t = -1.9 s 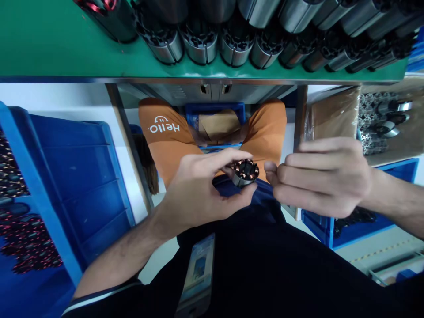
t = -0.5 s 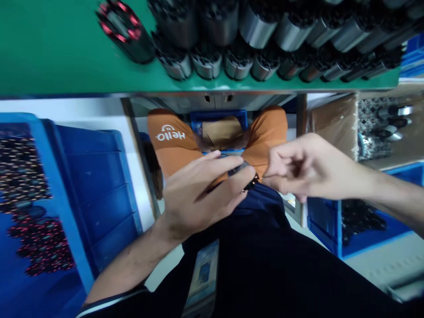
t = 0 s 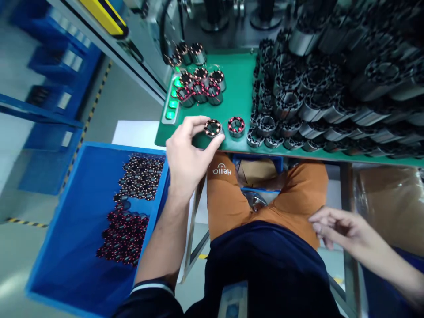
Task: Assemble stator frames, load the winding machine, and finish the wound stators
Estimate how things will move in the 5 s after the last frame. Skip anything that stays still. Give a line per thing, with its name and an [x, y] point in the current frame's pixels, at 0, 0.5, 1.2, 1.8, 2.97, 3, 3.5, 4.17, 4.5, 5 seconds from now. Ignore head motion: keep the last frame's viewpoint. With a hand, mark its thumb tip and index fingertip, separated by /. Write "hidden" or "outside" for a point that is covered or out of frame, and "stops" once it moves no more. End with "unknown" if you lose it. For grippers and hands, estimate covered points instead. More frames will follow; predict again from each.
copper-wound stator: [213, 131] [220, 126] stops
red-wound stator: [214, 94] [214, 94] [322, 216] [327, 213] [301, 223] [301, 225] [295, 227] [286, 210] [280, 211] [284, 215]
left hand: [222, 138]/[212, 123] [224, 104]/[211, 95] [313, 232]/[313, 197] [277, 202]/[276, 200] [295, 223]/[291, 212] [297, 225]/[294, 217] [302, 246]/[311, 216] [312, 226]/[293, 197] [307, 222]/[294, 202] [297, 217]/[297, 204]
right hand: [310, 226]/[308, 226] [294, 248]/[294, 238] [324, 212]/[299, 185] [318, 217]/[322, 181] [295, 231]/[297, 192] [292, 231]/[294, 192] [289, 233]/[284, 192] [299, 222]/[303, 218] [303, 218]/[303, 211] [292, 215]/[292, 209]

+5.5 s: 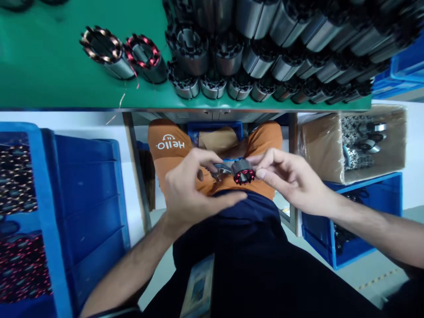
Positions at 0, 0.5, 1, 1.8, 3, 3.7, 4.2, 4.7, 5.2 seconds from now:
red-wound stator: [243, 171] [243, 177] [237, 184] [239, 185] [154, 70] stops
copper-wound stator: hidden hidden hidden hidden outside [283, 177] [286, 150] [266, 165] [255, 175]
left hand: [253, 187]/[230, 160] [247, 190]/[251, 181] [244, 189]/[252, 179] [244, 189]/[251, 191] outside [266, 188]/[268, 167] [224, 181]/[230, 184] [243, 159]/[242, 166] [245, 168]/[240, 175]
right hand: [252, 182]/[261, 180] [263, 192]/[260, 191] [264, 204]/[280, 188] [255, 203]/[264, 200] [249, 216]/[245, 212] [274, 189]/[259, 143] [286, 158]/[275, 124] [261, 182]/[264, 136] [250, 196]/[254, 144]

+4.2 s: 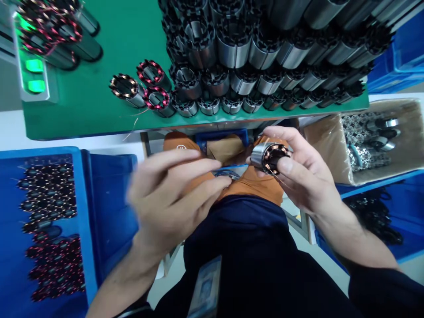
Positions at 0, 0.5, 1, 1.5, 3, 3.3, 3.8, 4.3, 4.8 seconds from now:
copper-wound stator: [270, 157] [252, 172] [246, 181] [238, 184] [221, 175] [233, 187] [242, 195] [248, 199] [245, 191]
left hand: [221, 188]/[225, 190] [234, 168]/[234, 174] [237, 175]/[234, 182] [251, 197]/[244, 161] [243, 183]/[244, 177] [233, 169]/[243, 184] [255, 210]/[254, 195] [251, 198]/[251, 187] [245, 194]/[253, 194]
right hand: [267, 165]/[261, 134] [246, 187]/[251, 146] [244, 200]/[240, 155] [236, 197]/[228, 154] [234, 180]/[236, 175] [244, 197]/[246, 191] [257, 211]/[261, 194] [249, 205]/[268, 203] [250, 203]/[265, 206]

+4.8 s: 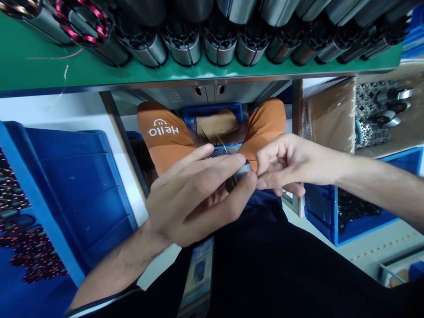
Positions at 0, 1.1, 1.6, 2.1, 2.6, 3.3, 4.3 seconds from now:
copper-wound stator: [240, 174] [42, 34] [29, 17] stops
red-wound stator: hidden hidden outside hidden [244, 131] [237, 140] [227, 167]
left hand: [239, 177]/[249, 178] [66, 44]/[54, 47] outside unknown
right hand: [245, 190]/[263, 191] [247, 186]/[247, 179] [238, 192]/[238, 187] [239, 183]/[240, 177] [230, 145]/[231, 101] [231, 163]/[229, 106] [229, 182]/[213, 115]

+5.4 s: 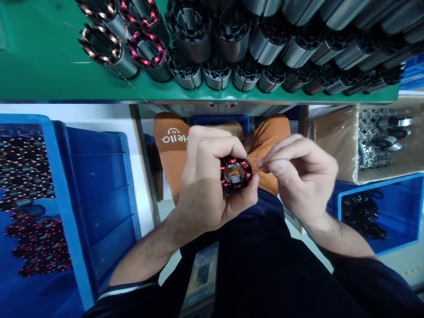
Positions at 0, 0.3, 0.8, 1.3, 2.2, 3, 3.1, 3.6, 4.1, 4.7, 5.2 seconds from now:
red-wound stator: [235, 173] [239, 175] [244, 187] [246, 188] [252, 178] [245, 186] [244, 186] [161, 149] outside [55, 1] [55, 1]
red-wound stator: outside outside outside outside outside outside outside outside hidden hidden [241, 172]
left hand: [259, 169]/[247, 156] [259, 171]/[250, 160] [248, 164]/[252, 178] [256, 196]/[263, 180] [249, 186]/[262, 188] [246, 191]/[254, 176] [245, 190]/[254, 177] [177, 159]/[166, 154] [70, 11]/outside unknown
right hand: [257, 167]/[264, 157] [241, 178]/[247, 162] [251, 188]/[257, 184] [260, 198]/[271, 174] [272, 193]/[278, 197] [270, 198]/[297, 195] [272, 202]/[296, 192] [281, 176]/[286, 179] [261, 192]/[257, 194] [252, 196]/[252, 190] [238, 191]/[226, 138]

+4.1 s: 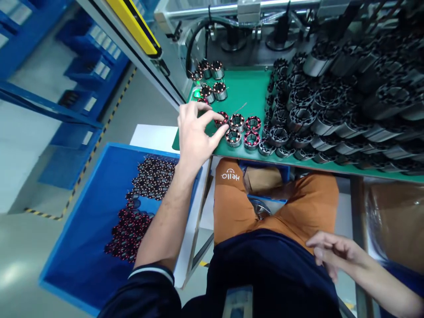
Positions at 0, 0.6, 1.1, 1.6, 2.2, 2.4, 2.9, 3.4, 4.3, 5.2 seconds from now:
red-wound stator: [211, 120] [200, 117] [302, 219] [314, 217] [321, 206] [329, 212] [315, 218] [299, 221] [289, 213] [287, 213]
left hand: [223, 124]/[217, 117] [225, 129]/[191, 114] [301, 236]/[299, 208] [282, 224]/[289, 221] [306, 209]/[301, 201] [300, 201]/[294, 205] [296, 199]/[290, 205] [311, 240]/[301, 207] [313, 231]/[299, 202] [303, 220]/[307, 211]
right hand: [312, 246]/[304, 249] [301, 247]/[299, 242] [302, 232]/[290, 192] [312, 225]/[306, 204] [318, 217]/[323, 192] [330, 222]/[322, 197] [315, 234]/[317, 202] [294, 235]/[298, 198] [301, 226]/[311, 213] [299, 219]/[300, 213]

